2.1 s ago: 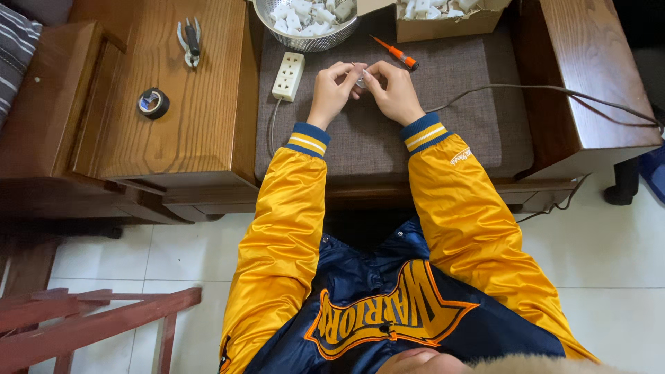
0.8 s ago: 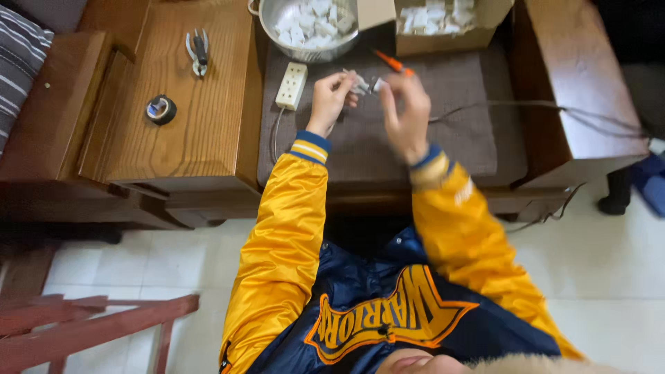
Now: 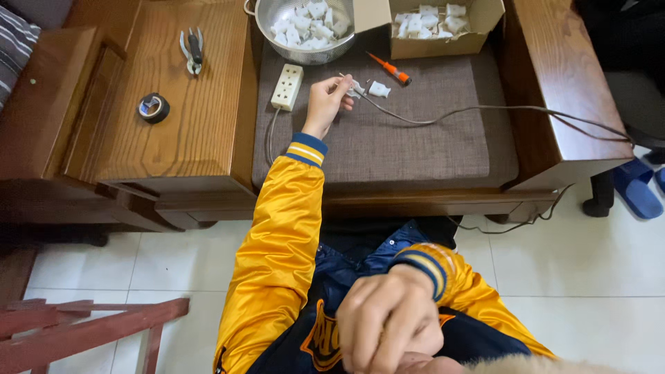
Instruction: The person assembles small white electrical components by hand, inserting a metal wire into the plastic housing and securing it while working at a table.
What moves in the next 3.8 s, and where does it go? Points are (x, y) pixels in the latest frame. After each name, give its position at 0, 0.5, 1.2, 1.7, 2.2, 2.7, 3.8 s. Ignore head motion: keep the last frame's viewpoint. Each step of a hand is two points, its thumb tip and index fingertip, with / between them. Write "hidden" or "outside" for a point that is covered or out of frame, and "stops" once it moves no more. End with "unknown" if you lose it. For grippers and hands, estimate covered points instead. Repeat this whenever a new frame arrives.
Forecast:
white plastic plug cover: (379, 89) (379, 89) (379, 89) (380, 89) (372, 84) (363, 86) (363, 81)
right hand: (416, 361)/outside (397, 363)/(378, 368) (379, 67)/(375, 53) (373, 94)/(374, 80) (363, 81)/(367, 75) (357, 90)/(359, 79) (359, 84)/(363, 80)

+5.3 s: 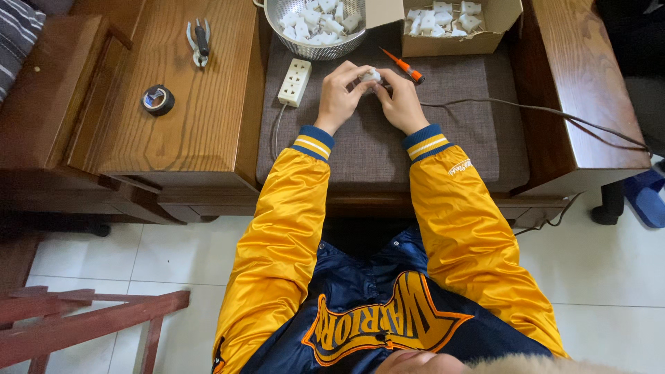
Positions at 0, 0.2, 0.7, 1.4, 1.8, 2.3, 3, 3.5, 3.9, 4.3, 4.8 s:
white plug body with metal prongs: (370, 77) (371, 76) (361, 72) (358, 72) (343, 67) (350, 77) (349, 70) (352, 71) (364, 77) stops
white plastic plug cover: (372, 75) (373, 74) (363, 70) (360, 71) (345, 66) (352, 76) (351, 69) (354, 70) (366, 76) stops
long grey power cord: (514, 104) (514, 103) (512, 104) (509, 97) (505, 103) (509, 105) (509, 102) (511, 102) (516, 92) stops
left hand: (374, 79)/(374, 68) (372, 79)/(373, 68) (360, 66)/(364, 67) (357, 64)/(360, 60) (341, 59)/(339, 53) (349, 70)/(349, 64) (348, 67)/(345, 54) (350, 69)/(349, 57) (369, 80)/(368, 65) stops
right hand: (374, 86)/(370, 72) (375, 83)/(372, 71) (376, 81)/(373, 78) (375, 81)/(375, 79) (387, 73)/(382, 73) (372, 89)/(374, 89) (373, 94)/(369, 85) (374, 96)/(375, 94) (372, 84)/(376, 84) stops

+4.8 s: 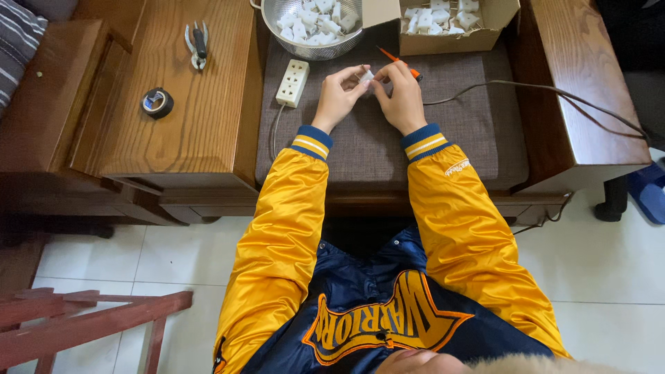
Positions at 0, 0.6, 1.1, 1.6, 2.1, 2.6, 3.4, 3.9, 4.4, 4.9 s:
white plug body with metal prongs: (366, 78) (368, 78) (369, 76) (365, 74) (364, 73) (357, 67) (366, 71) (364, 67) (364, 72) (365, 75)
white plastic plug cover: (367, 77) (369, 77) (370, 75) (367, 73) (364, 72) (358, 66) (366, 70) (363, 67) (364, 72) (366, 74)
long grey power cord: (514, 84) (515, 82) (514, 82) (512, 88) (511, 102) (506, 112) (506, 98) (508, 100) (506, 101) (504, 92)
left hand: (369, 82)/(371, 66) (371, 83)/(368, 65) (373, 82)/(368, 69) (367, 76)/(364, 64) (362, 72)/(358, 54) (356, 64)/(350, 52) (368, 73)/(364, 63) (364, 70)/(360, 57) (367, 77)/(365, 66) (364, 80)/(367, 69)
right hand: (372, 80)/(378, 81) (376, 78)/(379, 80) (376, 79)/(380, 79) (374, 80)/(373, 77) (365, 83)/(364, 89) (355, 75)/(358, 88) (373, 67)/(371, 67) (365, 76)/(362, 75) (367, 80)/(362, 75) (374, 82)/(369, 70)

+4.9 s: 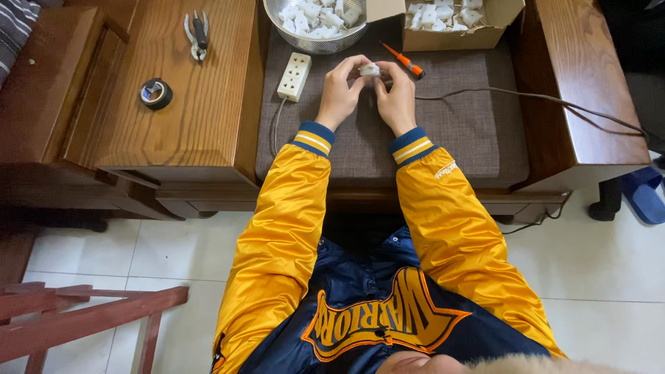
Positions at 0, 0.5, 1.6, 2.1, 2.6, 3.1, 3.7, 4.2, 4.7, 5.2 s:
white plug body with metal prongs: (369, 71) (366, 77) (356, 79) (355, 71) (361, 75) (361, 75) (362, 76) (362, 75) stops
white plastic plug cover: (370, 70) (368, 79) (357, 91) (359, 96) (357, 106) stops
left hand: (368, 75)/(371, 64) (366, 78)/(367, 68) (350, 65)/(359, 66) (348, 58)/(355, 60) (359, 62)/(365, 57) (360, 64)/(362, 62) stops
right hand: (377, 78)/(373, 66) (368, 87)/(369, 72) (370, 93)/(364, 91) (367, 99)/(369, 99) (368, 73)/(369, 69) (367, 70)/(367, 73) (367, 70)/(366, 68) (368, 70)/(365, 67) (369, 72)/(366, 66) (366, 69)/(365, 72)

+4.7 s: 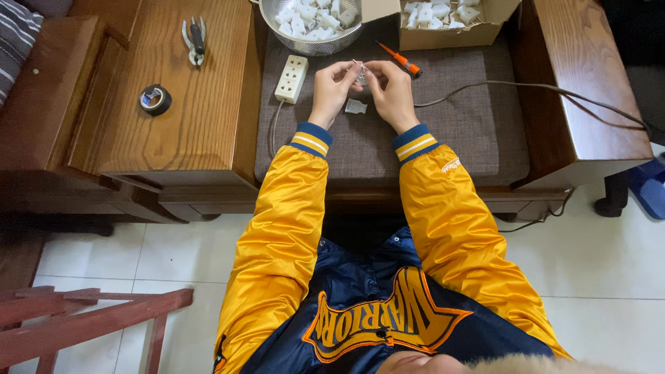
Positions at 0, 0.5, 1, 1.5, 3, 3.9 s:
left hand: (361, 65)/(363, 65) (362, 66)/(361, 63) (363, 67)/(364, 65) (363, 65)/(364, 66) (357, 63)/(360, 67) (347, 58)/(351, 66)
right hand: (367, 72)/(364, 67) (364, 70)/(364, 72) (364, 69)/(364, 72) (364, 71)/(362, 71) (362, 82)/(362, 70) (359, 100)/(355, 89)

